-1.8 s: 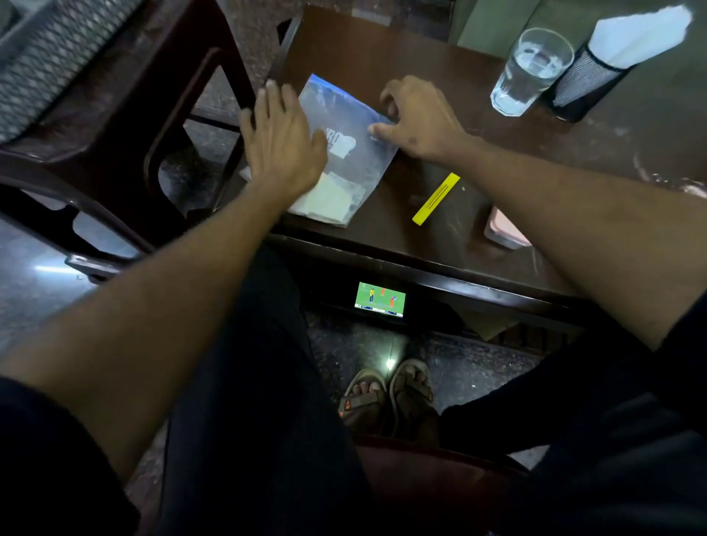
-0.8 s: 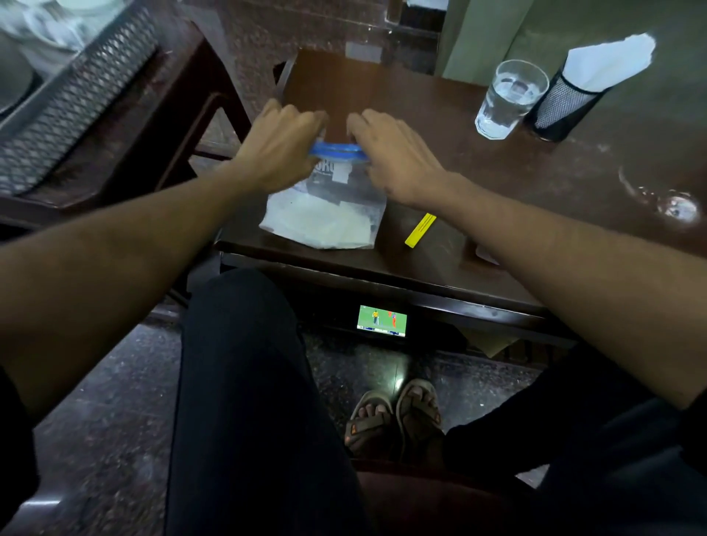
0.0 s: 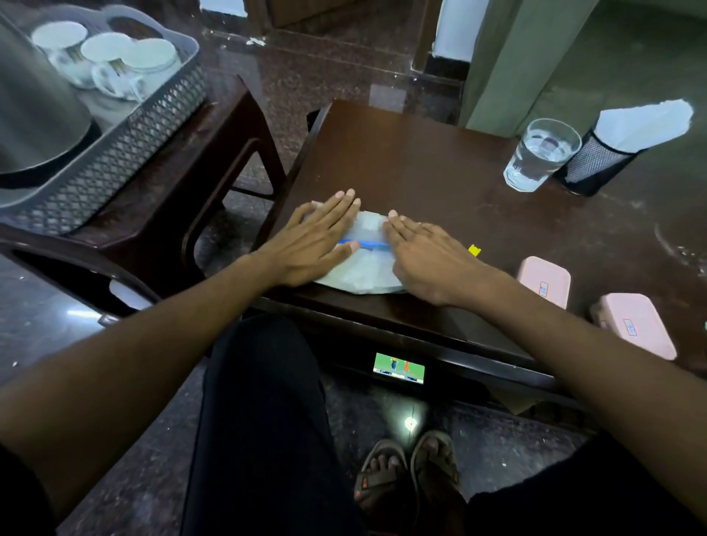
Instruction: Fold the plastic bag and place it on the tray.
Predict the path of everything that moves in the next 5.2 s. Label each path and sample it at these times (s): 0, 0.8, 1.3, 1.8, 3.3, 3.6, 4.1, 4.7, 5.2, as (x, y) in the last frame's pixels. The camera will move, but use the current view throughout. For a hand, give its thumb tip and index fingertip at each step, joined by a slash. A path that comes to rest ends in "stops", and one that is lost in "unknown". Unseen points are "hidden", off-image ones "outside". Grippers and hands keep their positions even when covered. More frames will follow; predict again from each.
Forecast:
clear zip plastic bag with blue seal: (362, 254) (351, 253) (356, 259) (349, 268) (329, 209) (74, 29) (72, 145) (92, 169) (97, 158)
left hand: (354, 239)/(355, 197) (329, 214)/(325, 173) (324, 222)/(332, 218) (351, 281)/(356, 228) (281, 220)/(276, 193) (16, 56)/outside (22, 166)/outside (71, 178)/(60, 168) (59, 177)/(95, 160)
right hand: (400, 255)/(388, 214) (382, 223)/(395, 190) (395, 234)/(388, 232) (379, 286)/(365, 267) (359, 221)/(361, 191) outside (112, 96)/(89, 94) (87, 147)/(87, 131) (102, 128)/(98, 113)

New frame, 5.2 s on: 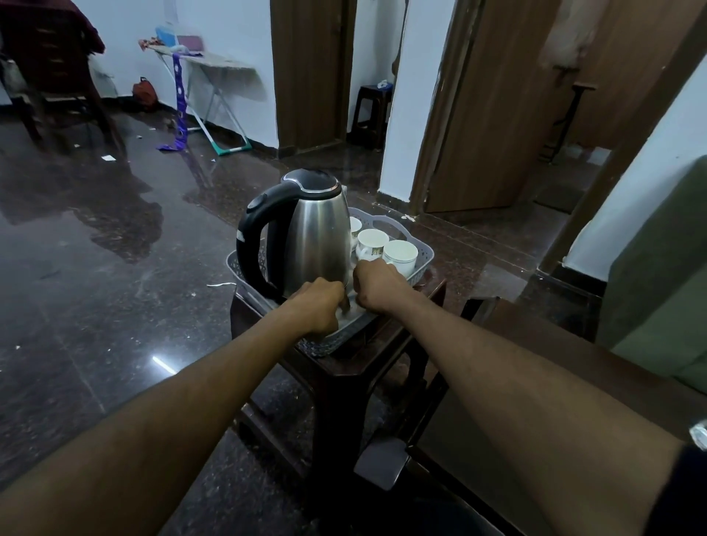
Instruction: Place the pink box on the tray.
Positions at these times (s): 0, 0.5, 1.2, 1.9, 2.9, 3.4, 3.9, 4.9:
clear zip plastic bag with blue seal: (350, 308) (368, 302) (368, 302) (368, 302) (368, 302) (368, 302) hidden hidden
pink lidded box: hidden hidden outside outside (581, 302) (362, 259) (371, 278) (374, 289)
left hand: (326, 315)/(344, 306) (542, 343)/(539, 319) outside outside (581, 325)/(551, 292) (368, 290)/(346, 258) (350, 296)/(355, 278) (349, 297)/(352, 294)
right hand: (365, 292)/(363, 280) (542, 345)/(541, 316) outside outside (596, 324)/(568, 275) (391, 268)/(371, 243) (398, 281)/(380, 265) (406, 291)/(386, 288)

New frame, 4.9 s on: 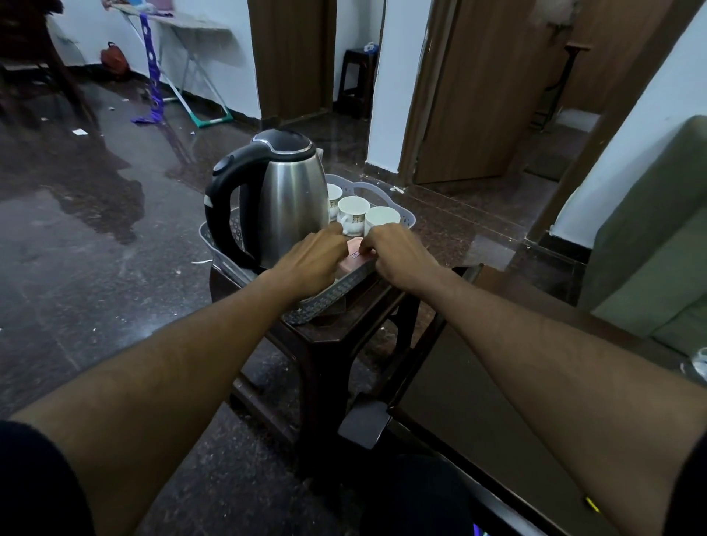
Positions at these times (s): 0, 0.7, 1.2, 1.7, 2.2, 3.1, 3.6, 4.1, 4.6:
pink lidded box: outside outside outside outside outside outside outside (526, 271) (337, 237)
left hand: (329, 264)/(332, 260) (681, 380)/(652, 328) outside outside outside outside outside (514, 291)/(491, 262) (343, 265)/(318, 238)
right hand: (387, 256)/(368, 254) outside outside outside outside outside outside (531, 289)/(522, 245) (366, 253)/(352, 230)

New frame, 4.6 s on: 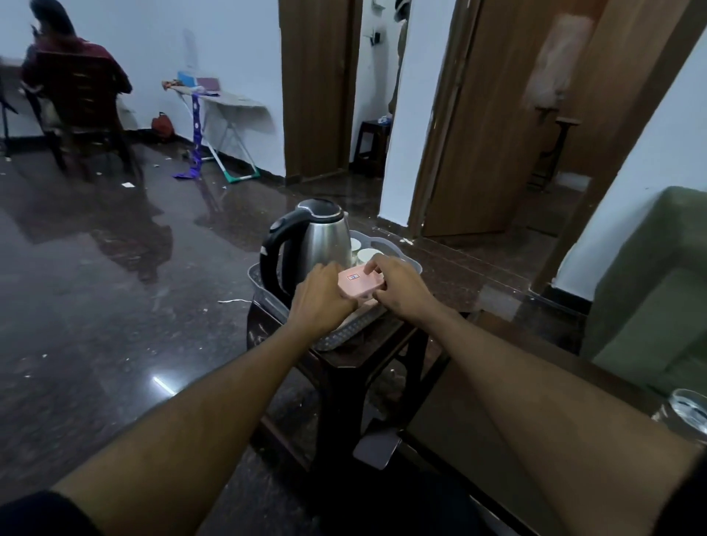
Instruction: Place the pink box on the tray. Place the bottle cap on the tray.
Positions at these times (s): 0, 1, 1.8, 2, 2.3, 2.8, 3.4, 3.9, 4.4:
pink lidded box: (360, 281) (336, 309) (345, 308) (348, 311) (345, 307) (335, 312) stops
left hand: (363, 303)/(344, 281) (340, 310)/(324, 313) (340, 312)/(342, 303) (342, 310)/(348, 303) (344, 304)/(349, 296) (528, 369)/(520, 352) outside outside outside
right hand: (381, 294)/(371, 276) (360, 312)/(343, 304) (387, 302)/(372, 291) (397, 307)/(377, 293) (408, 305)/(386, 282) (577, 380)/(561, 354) outside outside outside

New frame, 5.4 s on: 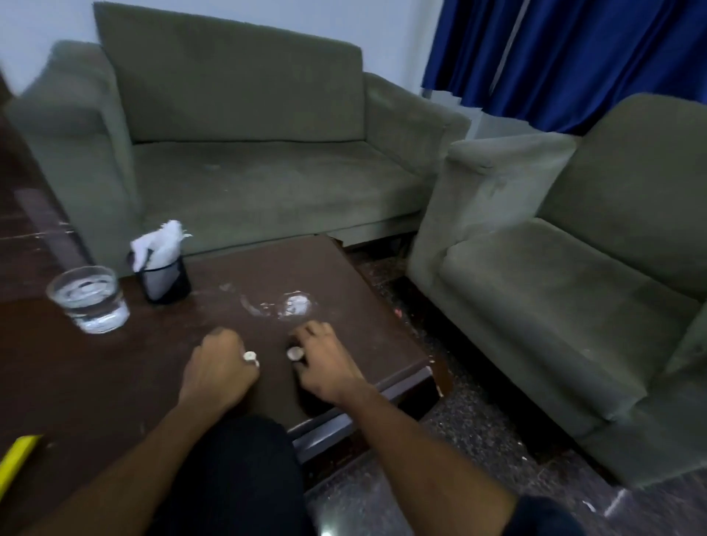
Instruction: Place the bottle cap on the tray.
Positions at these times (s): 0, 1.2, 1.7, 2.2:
small white bottle cap: (295, 354) (3, 337) hidden hidden
small white bottle cap: (251, 358) outside hidden hidden
left hand: (251, 360)/(234, 369) outside unknown
right hand: (299, 360)/(294, 338) outside unknown

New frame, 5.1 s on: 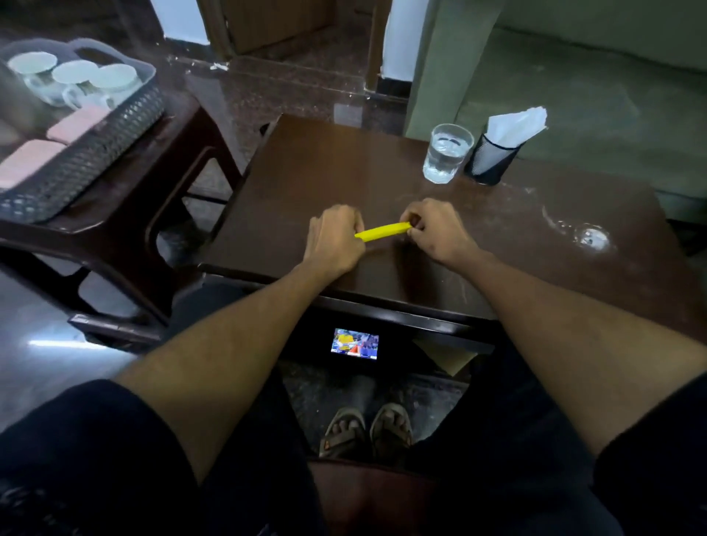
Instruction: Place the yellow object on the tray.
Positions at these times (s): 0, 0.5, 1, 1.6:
yellow sealing clip stick: (382, 231) (187, 132) (18, 103) (40, 140)
left hand: (351, 241)/(360, 234) (130, 151)/(155, 147) outside (4, 154)/outside
right hand: (414, 235)/(405, 230) (229, 132)/(219, 120) (77, 91)/(76, 88) (86, 120)/(80, 116)

